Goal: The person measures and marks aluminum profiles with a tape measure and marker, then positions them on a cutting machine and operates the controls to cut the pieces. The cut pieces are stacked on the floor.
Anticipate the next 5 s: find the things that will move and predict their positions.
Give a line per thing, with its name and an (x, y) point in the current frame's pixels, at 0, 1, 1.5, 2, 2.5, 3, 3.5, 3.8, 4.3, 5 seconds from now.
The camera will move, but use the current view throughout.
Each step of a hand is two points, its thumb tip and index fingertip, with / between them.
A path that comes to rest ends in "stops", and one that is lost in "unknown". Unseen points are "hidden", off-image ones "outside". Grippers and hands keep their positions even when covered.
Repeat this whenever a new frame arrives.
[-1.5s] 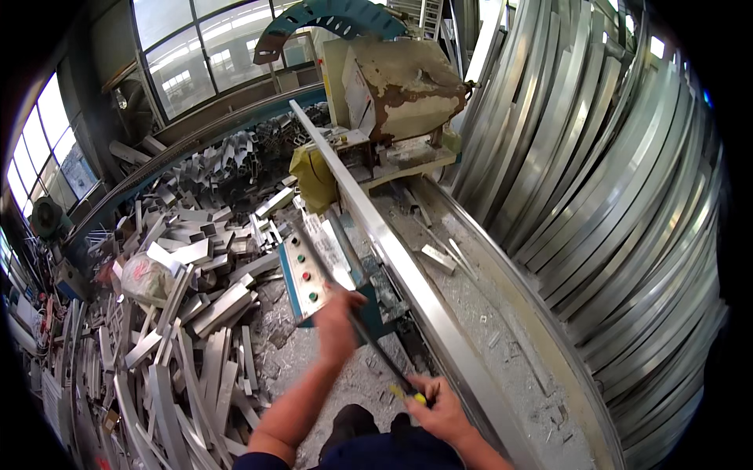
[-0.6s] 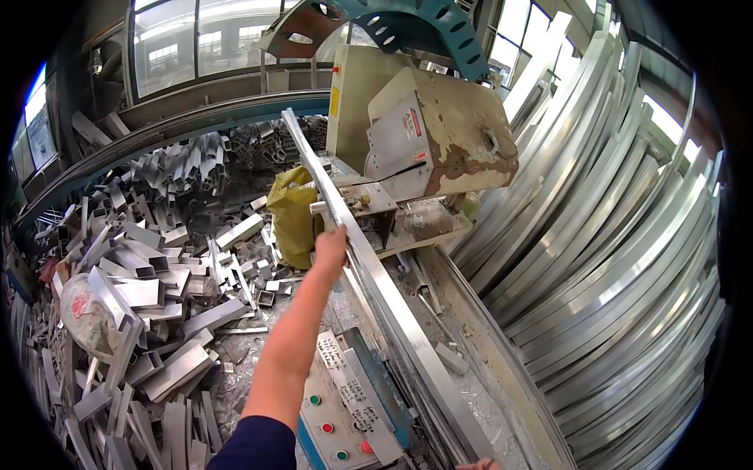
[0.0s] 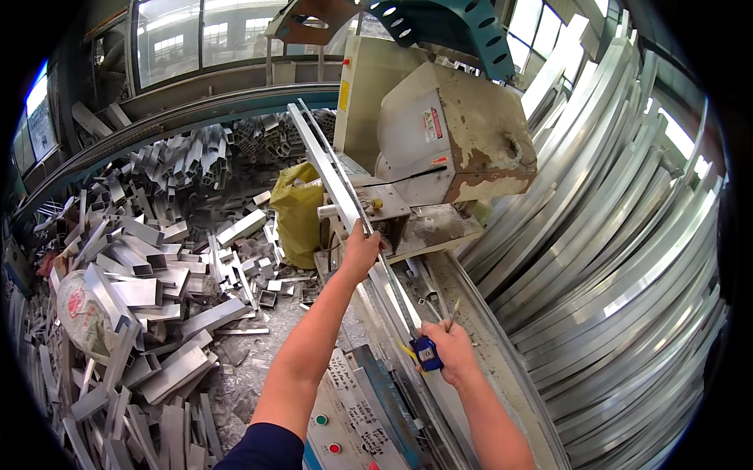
blue and yellow tape measure: (426, 352) (411, 326) (413, 325) (414, 320) outside hidden hidden hidden hidden hidden
thin marking pencil: (453, 315) (431, 287) (434, 286) (436, 289) outside hidden hidden hidden hidden hidden
left hand: (378, 234)/(368, 221) (364, 227)/(355, 212) (365, 225)/(359, 214) (379, 252)/(379, 253) outside unknown
right hand: (426, 325)/(438, 333) (407, 295)/(416, 306) (409, 292)/(417, 303) (416, 295)/(425, 306) outside unknown

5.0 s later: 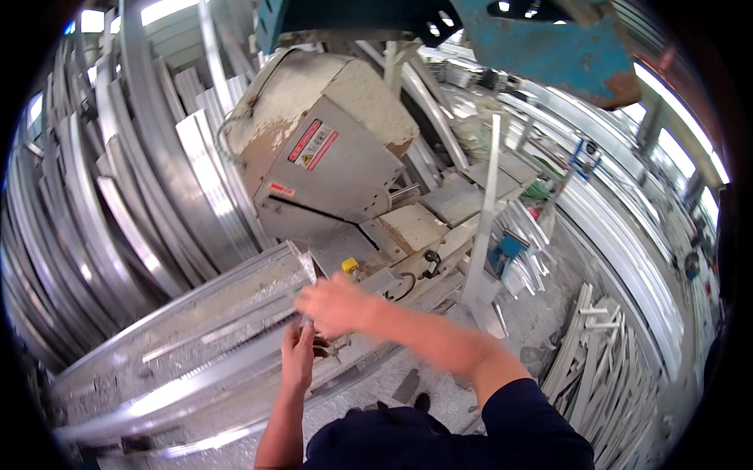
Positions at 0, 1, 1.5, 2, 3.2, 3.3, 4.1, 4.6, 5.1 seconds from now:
blue and yellow tape measure: (306, 324) (271, 338) (262, 342) stops
left hand: (306, 322)/(315, 321) (272, 334)/(265, 331) (263, 337)/(255, 335) stops
right hand: (317, 318)/(307, 305) (389, 273)/(384, 273) stops

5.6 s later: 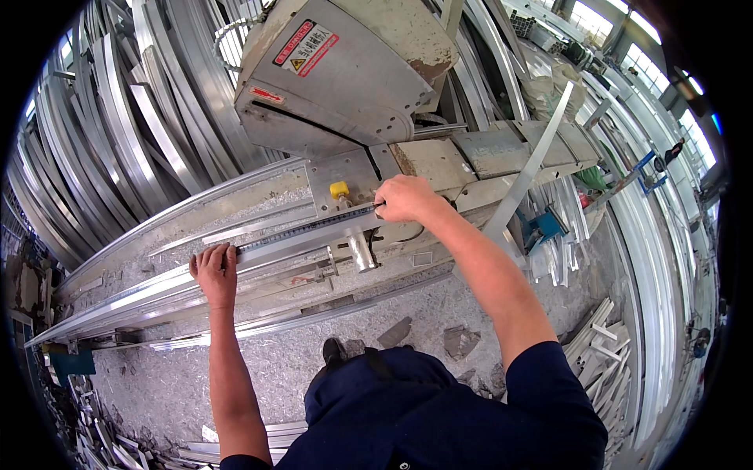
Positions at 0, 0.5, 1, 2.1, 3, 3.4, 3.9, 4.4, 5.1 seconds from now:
blue and yellow tape measure: (222, 254) (223, 255) (223, 255) (291, 327) (248, 388) (327, 404) (369, 452) (362, 442) outside
thin marking pencil: hidden hidden hidden (273, 291) (433, 282) hidden hidden hidden hidden
beige sliding saw head with yellow clamp: (340, 94) (340, 94) (340, 94) (340, 94) (340, 94) (340, 94) (340, 94) (350, 150) (342, 141)
left hand: (232, 249)/(226, 247) (232, 249)/(226, 246) (232, 249)/(226, 246) (271, 317)/(290, 307) (234, 380)/(242, 383) (312, 393)/(321, 396) (356, 435)/(364, 442) (355, 429)/(357, 437) (318, 455)/(325, 463)
right hand: (390, 211)/(383, 207) (390, 213)/(383, 208) (390, 213)/(382, 207) (284, 341)/(275, 307) (436, 289)/(447, 284) (462, 257)/(473, 264) (471, 233)/(477, 228) (475, 225)/(478, 229) (477, 202)/(467, 206)

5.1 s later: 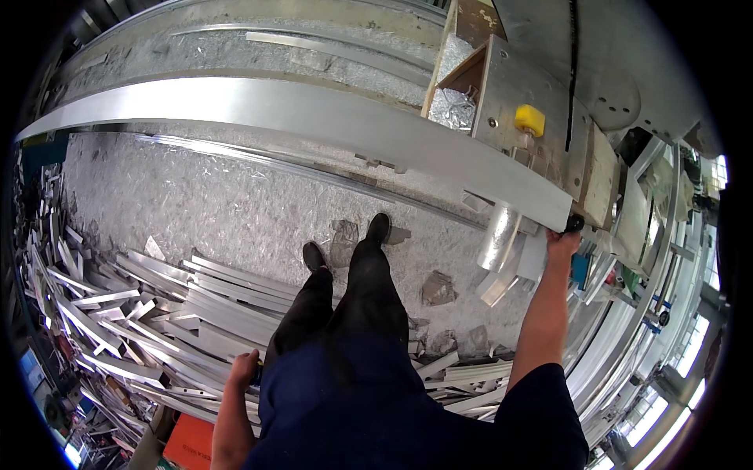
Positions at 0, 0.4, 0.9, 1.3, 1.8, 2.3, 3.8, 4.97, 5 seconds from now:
blue and yellow tape measure: (256, 375) (270, 361) (256, 369) (255, 372) (255, 371) (253, 373) (238, 360) stops
beige sliding saw head with yellow clamp: (588, 76) (592, 73) (594, 74) (587, 70) (579, 54) (572, 44) (577, 41) (589, 58) (590, 58)
left hand: (255, 352)/(258, 361) (269, 338)/(274, 349) (252, 349)/(257, 359) (251, 351)/(257, 360) (251, 353)/(256, 361) (247, 353)/(253, 360) (232, 338)/(239, 346) stops
right hand: (576, 225)/(566, 217) (580, 225)/(571, 216) (576, 216)/(569, 216) (573, 218)/(562, 216) (570, 218)/(554, 210) (562, 214)/(552, 210) (552, 200)/(565, 198) (574, 204)/(574, 197) (574, 204)/(574, 197)

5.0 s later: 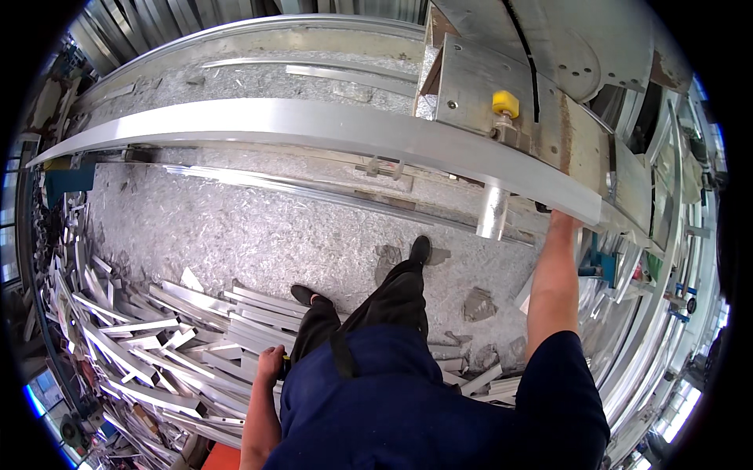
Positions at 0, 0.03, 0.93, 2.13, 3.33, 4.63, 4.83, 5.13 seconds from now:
blue and yellow tape measure: (284, 367) (283, 367) (289, 341) (302, 322) (298, 330) (316, 312) (301, 324) (289, 325)
thin marking pencil: hidden hidden (445, 269) (379, 150) (375, 149) (392, 149) (362, 146) (361, 141)
long rectangular aluminum profile: (229, 115) (229, 115) (229, 115) (133, 131) (202, 118) (140, 119) (193, 126) (203, 122)
beige sliding saw head with yellow clamp: (559, 56) (560, 56) (540, 11) stops
left hand: (281, 351)/(284, 354) (282, 351)/(284, 355) (288, 324)/(290, 329) (299, 316)/(300, 318) (295, 317)/(297, 316) (307, 308)/(306, 307) (303, 313)/(304, 311) (289, 309)/(292, 310)
right hand: (578, 184)/(577, 180) (578, 184)/(577, 180) (452, 265)/(456, 263) (375, 170)/(378, 123) (361, 171)/(370, 125) (365, 167)/(373, 121) (351, 167)/(356, 124) (341, 167)/(352, 126)

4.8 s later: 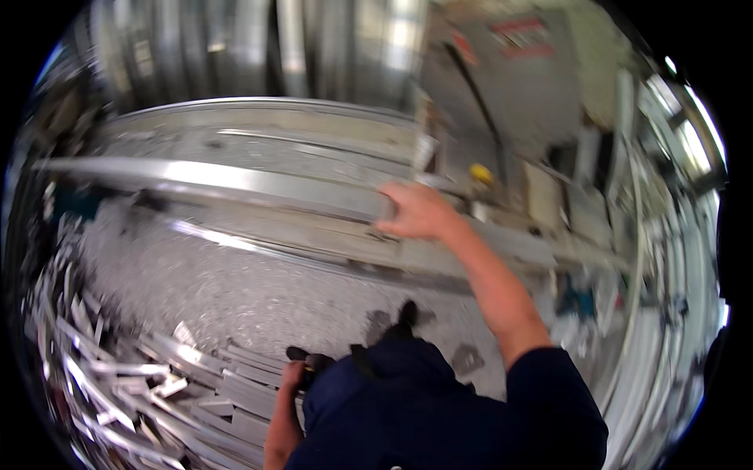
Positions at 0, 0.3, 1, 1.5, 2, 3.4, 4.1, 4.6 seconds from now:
blue and yellow tape measure: (305, 378) (296, 377) (293, 364) (293, 362) (295, 362) (317, 351) (172, 276) (214, 299)
thin marking pencil: (391, 213) (392, 208) (376, 200) (375, 199) (371, 198) (398, 223) hidden hidden
long rectangular aluminum profile: (224, 177) (241, 176) (252, 181) (250, 179) (253, 178) (179, 168) (119, 217) (177, 256)
left hand: (308, 368)/(308, 367) (296, 362)/(298, 364) (300, 350)/(298, 354) (300, 349)/(298, 352) (303, 350)/(301, 354) (329, 340)/(322, 344) (154, 255)/(171, 250) (231, 283)/(234, 269)
right hand: (383, 228)/(386, 195) (378, 227)/(384, 196) (369, 224)/(384, 198) (367, 224)/(381, 197) (365, 223)/(380, 197) (382, 234)/(390, 202) (401, 344)/(410, 307) (338, 345)/(345, 303)

